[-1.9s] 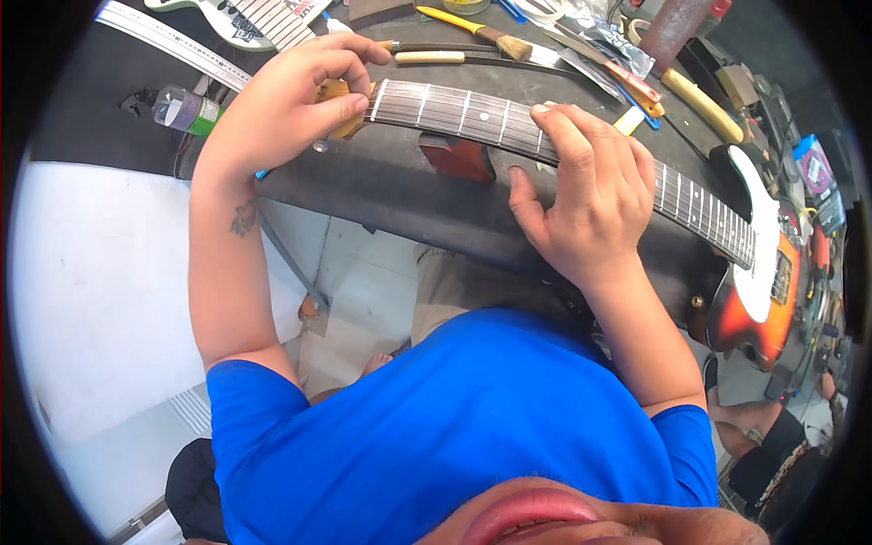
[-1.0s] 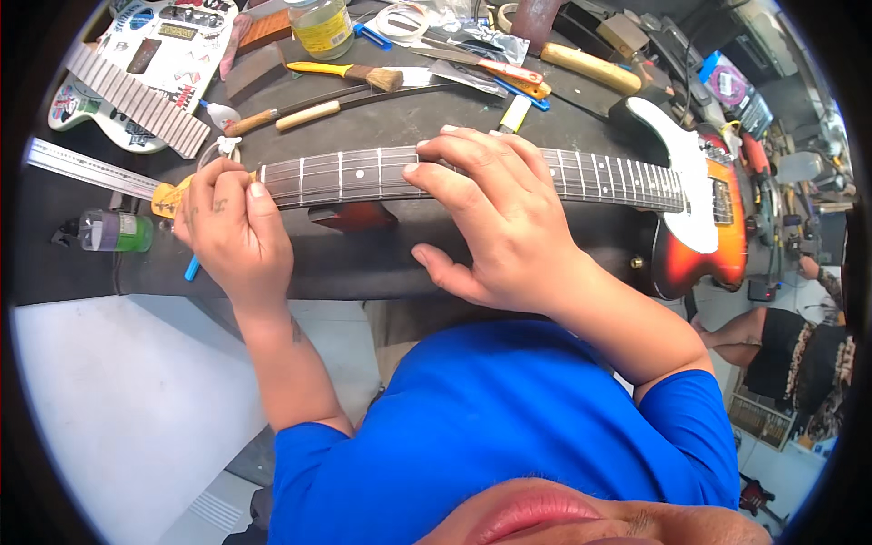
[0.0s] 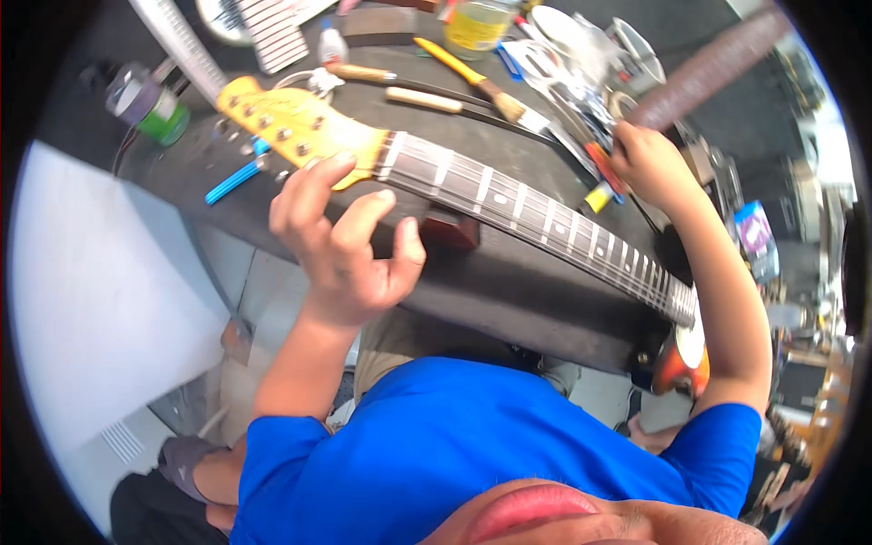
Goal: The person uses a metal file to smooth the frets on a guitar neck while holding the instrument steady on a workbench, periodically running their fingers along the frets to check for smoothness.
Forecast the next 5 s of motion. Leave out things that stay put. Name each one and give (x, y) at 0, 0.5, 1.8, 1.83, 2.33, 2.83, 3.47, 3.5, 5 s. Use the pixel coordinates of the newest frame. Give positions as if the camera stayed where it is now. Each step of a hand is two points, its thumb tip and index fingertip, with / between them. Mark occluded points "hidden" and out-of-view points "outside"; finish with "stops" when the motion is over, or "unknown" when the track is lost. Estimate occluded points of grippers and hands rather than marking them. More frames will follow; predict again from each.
thin metal file with a red handle: (580, 135) (583, 133) (591, 142) (593, 142) (571, 107) (442, 175) (442, 171) (432, 167) (429, 166)
left hand: (405, 218)/(387, 192) (371, 214)/(344, 170) (372, 210)/(352, 163) (371, 209)/(351, 161) (371, 210)/(352, 156) (375, 200)/(346, 145) (371, 200)/(326, 137) (371, 199)/(325, 136) (372, 194)/(303, 127)
right hand: (601, 148)/(624, 149) (607, 141)/(611, 141) (616, 162)/(618, 154) (615, 162)/(617, 155) (613, 155)/(599, 125) (566, 228)/(460, 168) (558, 224)/(459, 166) (553, 222)/(453, 164) (538, 219)/(446, 161)

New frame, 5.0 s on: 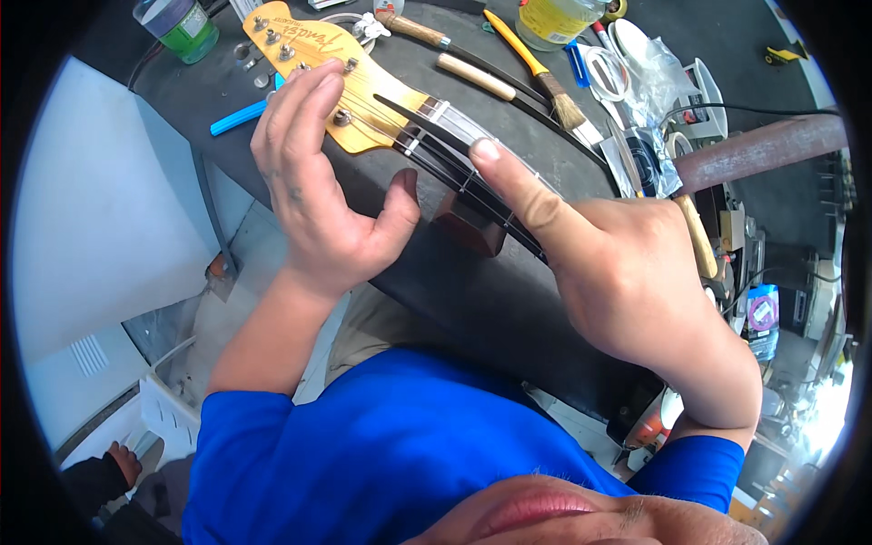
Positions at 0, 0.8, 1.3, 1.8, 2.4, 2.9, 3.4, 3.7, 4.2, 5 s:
thin metal file with a red handle: (476, 154) (467, 146) (499, 173) (507, 184) (507, 185) (453, 137) (643, 155) (627, 146) stops
left hand: (397, 165)/(337, 68) (398, 169)/(312, 64) (402, 168)/(312, 62) (400, 168)/(311, 66) (405, 179)/(312, 76) (394, 174)/(301, 73) (397, 197)/(369, 110) (376, 179)/(382, 115) (369, 145)/(374, 92) (392, 166)/(405, 110)
right hand: (575, 248)/(496, 154) (572, 241)/(493, 150) (588, 260)/(512, 164) (586, 260)/(517, 173) (584, 268)/(510, 170) (564, 232)/(492, 125) (665, 197)/(667, 179) (650, 266)/(664, 250) (678, 381)/(682, 378) (546, 217)/(568, 209)

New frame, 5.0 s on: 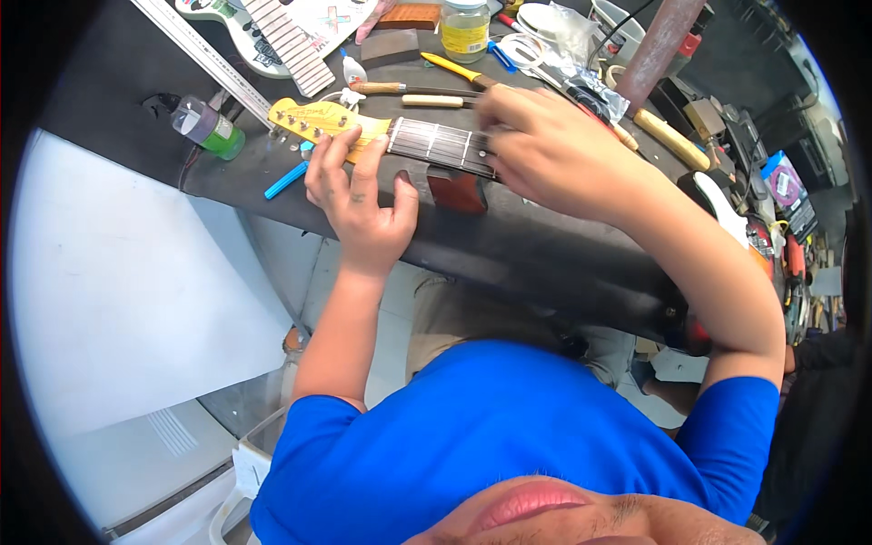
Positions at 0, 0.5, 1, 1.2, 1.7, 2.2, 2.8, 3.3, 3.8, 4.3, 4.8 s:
left hand: (396, 179)/(384, 136) (397, 172)/(390, 130) (402, 178)/(394, 132) (408, 176)/(406, 132) (408, 178)/(412, 133) (403, 172)/(415, 135) (405, 181)/(415, 142) (386, 180)/(382, 135) (401, 183)/(399, 135) (417, 183)/(417, 139) (394, 176)/(389, 130)
right hand: (504, 166)/(515, 153) (440, 147)/(466, 140) (531, 232)/(542, 187) (534, 216)/(539, 172) (514, 205)/(516, 163) (518, 207)/(511, 170) (517, 210)/(507, 176) (512, 216)/(517, 173) (504, 201)/(506, 165) (511, 207)/(510, 165) (492, 162)/(498, 145)

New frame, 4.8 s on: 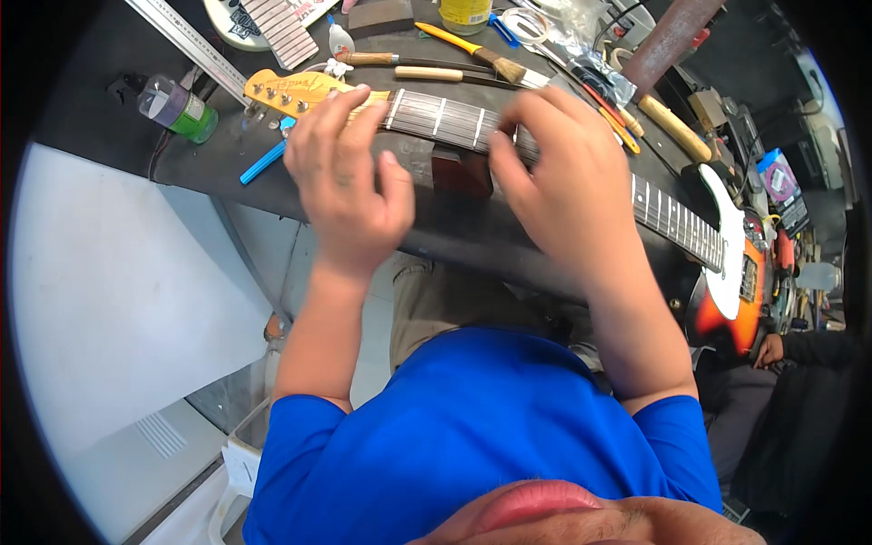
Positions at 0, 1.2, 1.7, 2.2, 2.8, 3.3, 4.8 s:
thin metal file with a red handle: (574, 79) (574, 79) (574, 79) (574, 79) (583, 52) (477, 132) (483, 136)
left hand: (389, 156)/(386, 102) (367, 111)/(370, 107) (351, 127)/(349, 106) (405, 183)/(389, 162) (411, 170)/(392, 133) (393, 164)/(361, 124) (396, 163)/(353, 116)
right hand: (504, 143)/(512, 124) (629, 81)/(634, 81) (631, 119)/(630, 122) (601, 94)/(606, 90) (619, 63)/(621, 61) (540, 154)/(469, 108) (560, 159)/(473, 111)

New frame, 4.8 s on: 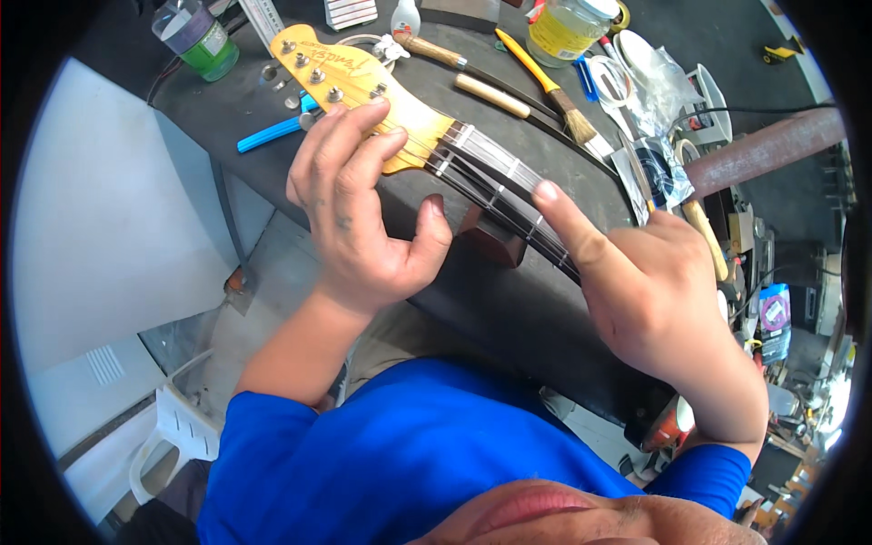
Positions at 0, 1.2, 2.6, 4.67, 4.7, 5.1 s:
thin metal file with a red handle: (529, 199) (516, 187) (490, 172) (662, 177) stops
left hand: (423, 196)/(395, 128) (427, 195)/(397, 126) (424, 190)/(388, 124) (367, 161)/(362, 114) (371, 162)/(369, 115) (423, 186)/(423, 132)
right hand: (602, 262)/(540, 183) (587, 257)/(528, 180) (578, 250)/(514, 168) (688, 379)/(700, 373) (686, 379)/(701, 372) (652, 326)/(673, 325)

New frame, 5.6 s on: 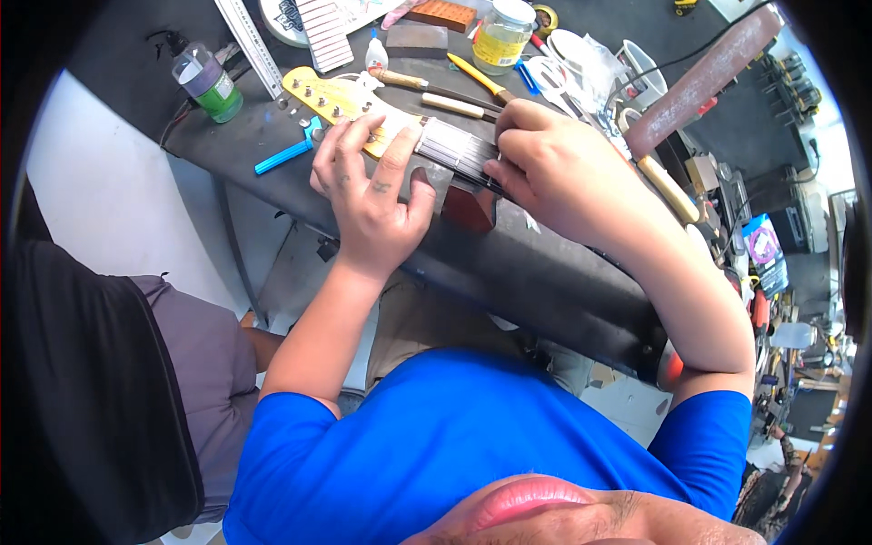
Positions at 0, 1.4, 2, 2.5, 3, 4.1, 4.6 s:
left hand: (412, 178)/(417, 129) (409, 174)/(441, 138) (409, 173)/(441, 138) (410, 175)/(444, 133) (411, 174)/(434, 132) (412, 178)/(410, 133) (401, 155)/(407, 134)
right hand: (500, 167)/(516, 162) (528, 233)/(538, 191) (524, 237)/(537, 194) (523, 235)/(536, 191) (525, 235)/(529, 197) (530, 235)/(539, 194) (442, 165)/(457, 146)

